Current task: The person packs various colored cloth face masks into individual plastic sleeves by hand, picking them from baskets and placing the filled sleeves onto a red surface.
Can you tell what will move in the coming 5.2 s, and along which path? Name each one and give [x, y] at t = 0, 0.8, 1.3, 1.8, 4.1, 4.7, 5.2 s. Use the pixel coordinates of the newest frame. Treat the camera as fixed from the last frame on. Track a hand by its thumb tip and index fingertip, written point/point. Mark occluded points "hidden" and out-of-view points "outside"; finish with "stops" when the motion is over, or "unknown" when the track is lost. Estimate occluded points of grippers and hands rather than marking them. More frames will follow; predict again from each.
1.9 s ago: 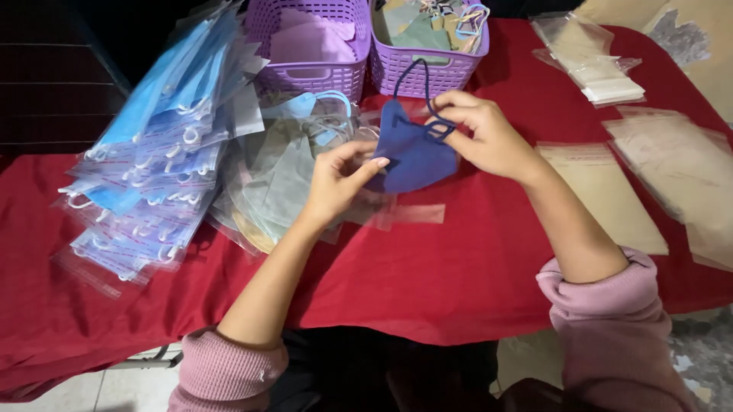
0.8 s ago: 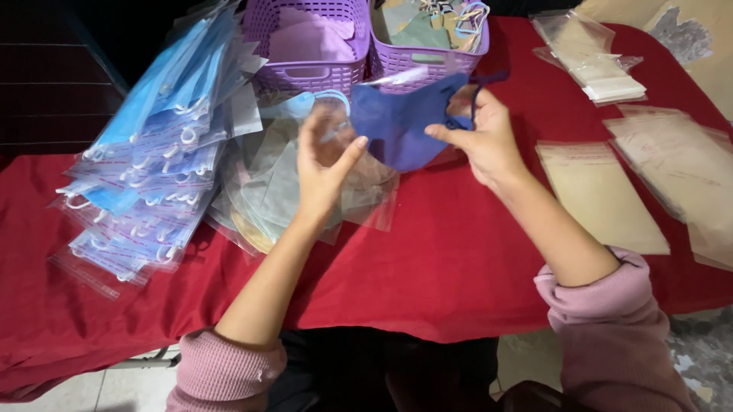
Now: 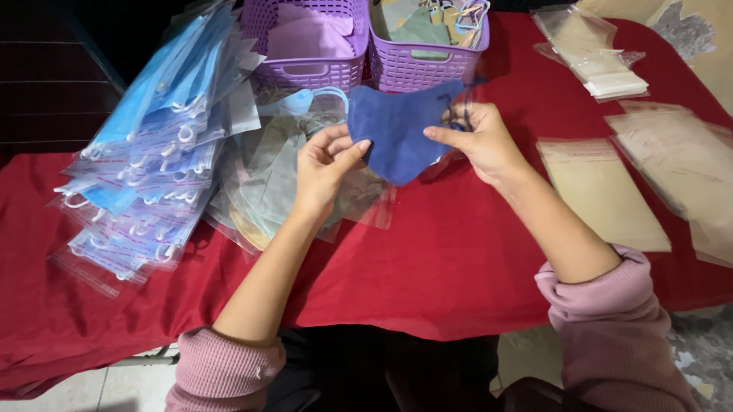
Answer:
dark blue cloth mask: [397, 129] [345, 122] [320, 138] [296, 145] stops
clear plastic sleeve: [409, 134] [362, 131] [333, 146] [314, 150] stops
clear plastic sleeve: [601, 195] [601, 195] [601, 195] [601, 195] [601, 195] [585, 188] [501, 167]
left hand: [367, 143]/[358, 126] [333, 122]/[322, 126] [295, 134]/[248, 93] [282, 117]/[222, 86] [304, 116]/[257, 90] [306, 119]/[290, 148] [358, 153]/[352, 158]
right hand: [417, 137]/[434, 126] [537, 344]/[546, 348] [475, 362]/[471, 338] [462, 368]/[464, 338] [621, 180]/[630, 181] [619, 175]/[627, 203] [510, 151]/[514, 146]

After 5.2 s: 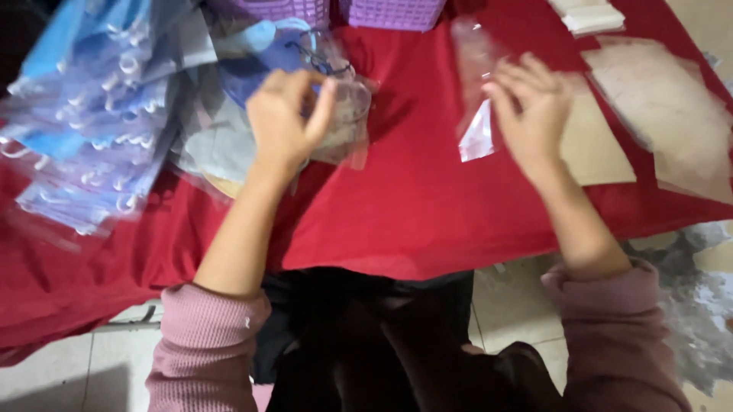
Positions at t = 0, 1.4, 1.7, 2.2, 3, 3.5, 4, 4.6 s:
green cloth mask: hidden outside outside outside [362, 35] [356, 46] [364, 55] [372, 69]
clear plastic sleeve: [479, 92] [371, 117] [368, 118] [374, 112] [376, 111] [376, 110] [377, 110] [379, 103]
left hand: [330, 83]/[324, 91] [359, 112]/[362, 104] [355, 111]/[357, 103] [357, 105]/[359, 99] [362, 106]/[359, 100] [356, 98]/[355, 92] [365, 103]/[361, 104] [359, 103]/[355, 79]
right hand: [488, 83]/[492, 77] outside outside outside [388, 23]/outside [382, 34]/outside [390, 57]/outside [396, 58]/outside

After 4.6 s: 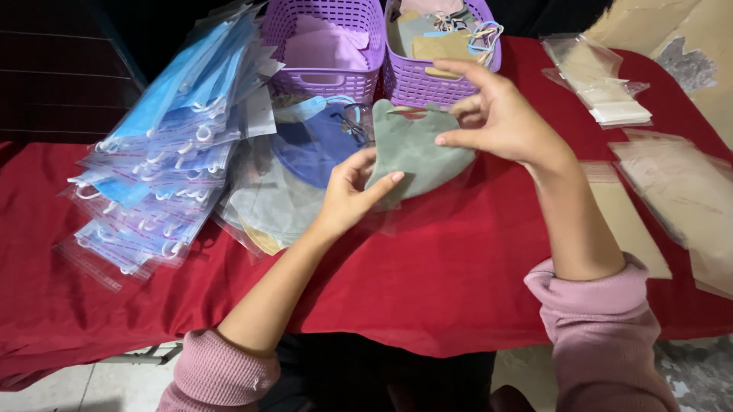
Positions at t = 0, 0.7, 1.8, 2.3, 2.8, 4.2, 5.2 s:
green cloth mask: [415, 149] [401, 102] [398, 127] [392, 128] [389, 137] [390, 129] [383, 137]
clear plastic sleeve: [415, 174] [407, 125] [407, 137] [402, 138] [401, 143] [404, 136] [402, 144]
left hand: [397, 175]/[395, 152] [362, 151]/[358, 142] [363, 152]/[358, 140] [363, 152]/[356, 138] [372, 153]/[362, 135] [372, 160]/[356, 158] [370, 156]/[362, 144]
right hand: [437, 140]/[433, 66] [446, 101]/[436, 77] [416, 150]/[425, 121] [415, 132]/[417, 111] [406, 145]/[407, 115] [419, 130]/[424, 114] [431, 123]/[441, 108]

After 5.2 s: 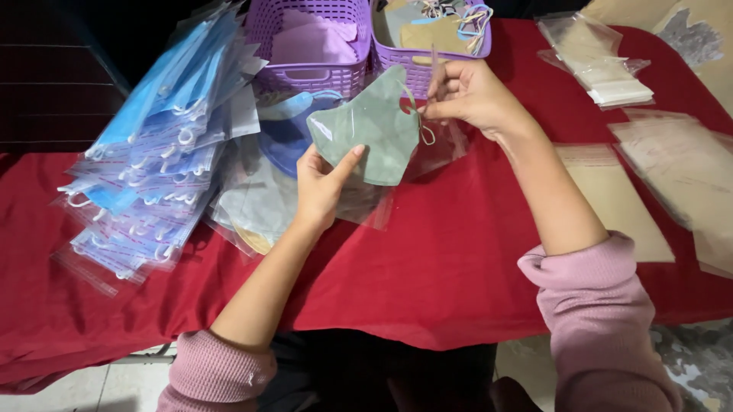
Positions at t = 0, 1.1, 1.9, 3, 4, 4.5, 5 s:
green cloth mask: [372, 129] [298, 133] [311, 136] stops
clear plastic sleeve: [392, 135] [310, 138] stops
tan cloth mask: [433, 37] [433, 37] [433, 37] [433, 37] [433, 32] [451, 26] [437, 61]
clear plastic sleeve: [621, 204] [579, 185] [567, 139] [383, 163] [377, 165] stops
left hand: [360, 149]/[351, 137] [285, 153]/[288, 146] [324, 134]/[284, 145] [363, 160]/[370, 157] [361, 160]/[364, 155] [361, 157]/[364, 152] [369, 168]/[369, 162]
right hand: [421, 112]/[430, 96] [579, 164]/[580, 138] [589, 91]/[584, 98] [441, 26]/[439, 27] [440, 34]/[447, 14] [465, 15]/outside [469, 35]/outside

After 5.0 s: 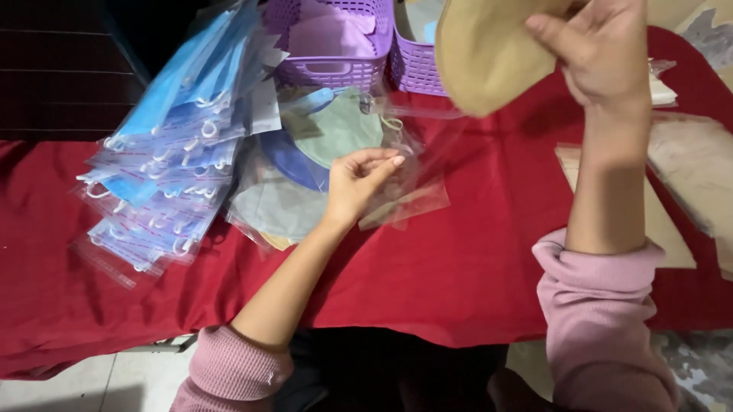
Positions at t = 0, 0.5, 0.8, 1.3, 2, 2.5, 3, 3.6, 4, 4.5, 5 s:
tan cloth mask: [493, 51] [439, 109] [438, 122] [418, 142] [428, 145] [431, 159] [434, 147] [438, 143] [422, 129] [405, 124] [398, 130]
clear plastic sleeve: [410, 162] [413, 172] [415, 174] [421, 173] [421, 178] [423, 184] [421, 169] [427, 159] [429, 142] [413, 126] [405, 133]
left hand: [399, 162]/[398, 156] [404, 168]/[403, 157] [406, 168]/[403, 156] [402, 164]/[401, 148] [401, 163]/[402, 151] [408, 171]/[409, 160] [405, 166]/[397, 148] [397, 156]/[396, 154] [386, 149]/[353, 115] [381, 148]/[376, 138] [375, 143]/[373, 134]
right hand: [518, 25]/outside [463, 81]/[469, 70] [477, 86]/[456, 87] [440, 117]/[429, 110] [431, 133]/[413, 84] [436, 154]/[422, 134] [429, 147]/[418, 127] [437, 140]/[437, 128] [436, 119]/[430, 111] [416, 118]/[417, 91] [405, 123]/[402, 96]

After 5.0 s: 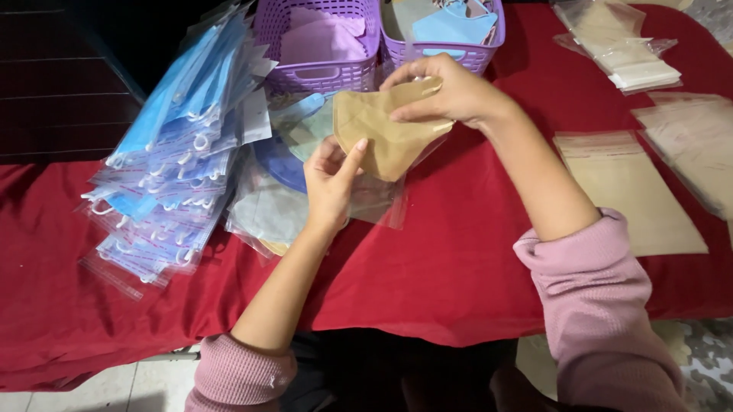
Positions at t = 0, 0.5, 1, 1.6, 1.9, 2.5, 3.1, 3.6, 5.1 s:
tan cloth mask: [387, 129] [384, 130] [388, 136] [385, 130] [382, 141] [382, 139] [382, 136] [347, 132] [311, 143]
clear plastic sleeve: [393, 132] [391, 133] [394, 137] [392, 133] [390, 139] [390, 140] [391, 138] [359, 135] [325, 146]
clear plastic sleeve: [632, 192] [632, 192] [632, 192] [632, 192] [632, 192] [632, 192] [632, 192] [632, 192] [532, 187]
left hand: [363, 144]/[361, 136] [361, 143]/[359, 141] [362, 144]/[357, 134] [354, 141]/[353, 128] [355, 141]/[353, 132] [359, 143]/[352, 138] [360, 145]/[348, 143] [334, 138]/[285, 112] [383, 162]/[374, 175]
right hand: [392, 122]/[388, 96] [395, 114]/[393, 90] [399, 107]/[403, 95] [398, 112]/[396, 93] [391, 122]/[399, 90] [389, 119]/[397, 103] [405, 113]/[396, 94] [445, 60]/[457, 16] [507, 124]/[510, 126]

